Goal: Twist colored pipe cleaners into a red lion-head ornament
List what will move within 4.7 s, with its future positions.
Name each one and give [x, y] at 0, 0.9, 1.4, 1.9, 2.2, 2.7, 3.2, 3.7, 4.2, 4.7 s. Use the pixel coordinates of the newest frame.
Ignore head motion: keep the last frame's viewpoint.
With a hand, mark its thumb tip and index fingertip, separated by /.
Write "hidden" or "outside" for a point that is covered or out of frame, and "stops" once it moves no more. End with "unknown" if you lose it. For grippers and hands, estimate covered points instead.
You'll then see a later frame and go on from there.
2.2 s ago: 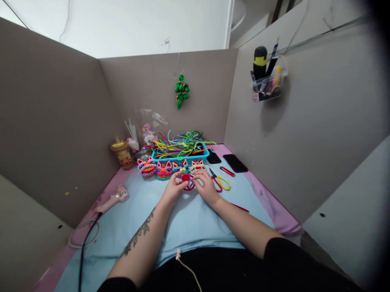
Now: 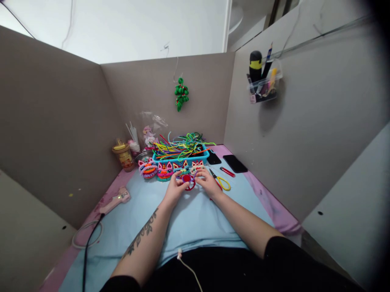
right hand: [195, 178]/[195, 178] [193, 180]/[194, 182] [193, 181]/[194, 183] [192, 183]/[193, 184] [195, 179]/[195, 179] [193, 181]/[193, 179] [193, 181]/[193, 181] [193, 181]/[192, 182] [195, 183]/[191, 184] [193, 183]/[192, 188]

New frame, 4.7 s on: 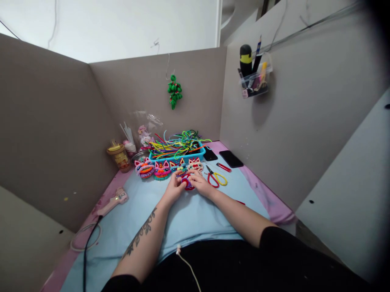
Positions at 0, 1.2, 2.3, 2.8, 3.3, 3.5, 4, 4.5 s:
right hand: [190, 181]/[189, 185] [189, 182]/[188, 181] [189, 181]/[189, 179] [190, 178]/[191, 179] [189, 182]/[190, 183] [190, 181]/[192, 183] [192, 174]/[193, 177] [190, 177]/[191, 176]

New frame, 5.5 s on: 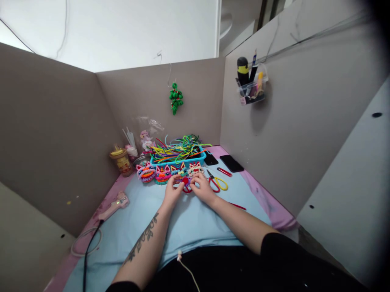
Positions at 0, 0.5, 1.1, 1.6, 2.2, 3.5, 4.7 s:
left hand: [184, 183]/[181, 177] [185, 186]/[187, 180] [186, 185]/[186, 186] [185, 185]/[186, 188] [187, 186]/[184, 178] stops

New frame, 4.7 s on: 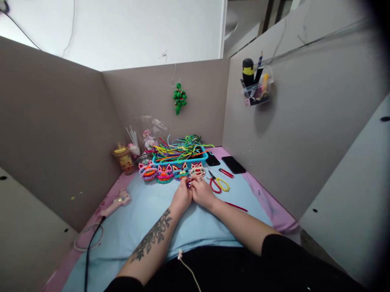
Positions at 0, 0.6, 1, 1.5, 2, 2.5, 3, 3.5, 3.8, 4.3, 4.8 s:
left hand: [189, 189]/[188, 178] [188, 182]/[182, 175] [189, 183]/[183, 176] [189, 184]/[184, 177] [189, 185]/[185, 177] [189, 187]/[186, 177] [187, 188]/[187, 177] [187, 189]/[189, 178] [184, 185]/[183, 175] [189, 183]/[183, 176] [186, 182]/[180, 176]
right hand: [194, 187]/[190, 188] [195, 181]/[194, 183] [194, 182]/[192, 181] [194, 183]/[191, 183] [194, 186]/[190, 185] [193, 185]/[191, 185] [193, 186]/[191, 186] [192, 187]/[191, 186] [193, 185]/[194, 185] [195, 180]/[197, 181] [192, 184]/[195, 184]

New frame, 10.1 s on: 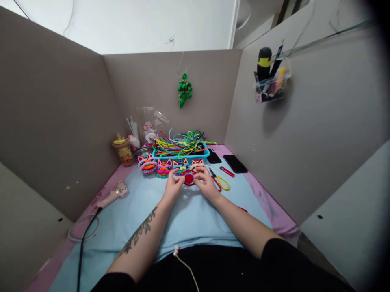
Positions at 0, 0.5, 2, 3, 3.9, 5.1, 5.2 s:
red and purple pipe-cleaner ornament: [189, 178] [189, 179] [190, 179] [188, 180] [178, 176] [173, 175] [173, 176]
left hand: [186, 176]/[180, 170] [187, 179]/[180, 171] [186, 177]/[181, 172] [188, 180]/[176, 169] [180, 174]/[173, 170] [173, 174]/[167, 174] [174, 173]/[167, 174]
right hand: [193, 179]/[193, 180] [193, 179]/[193, 180] [195, 178]/[195, 180] [194, 179]/[193, 177] [197, 170]/[195, 169] [162, 144]/[163, 145] [163, 136]/[163, 137]

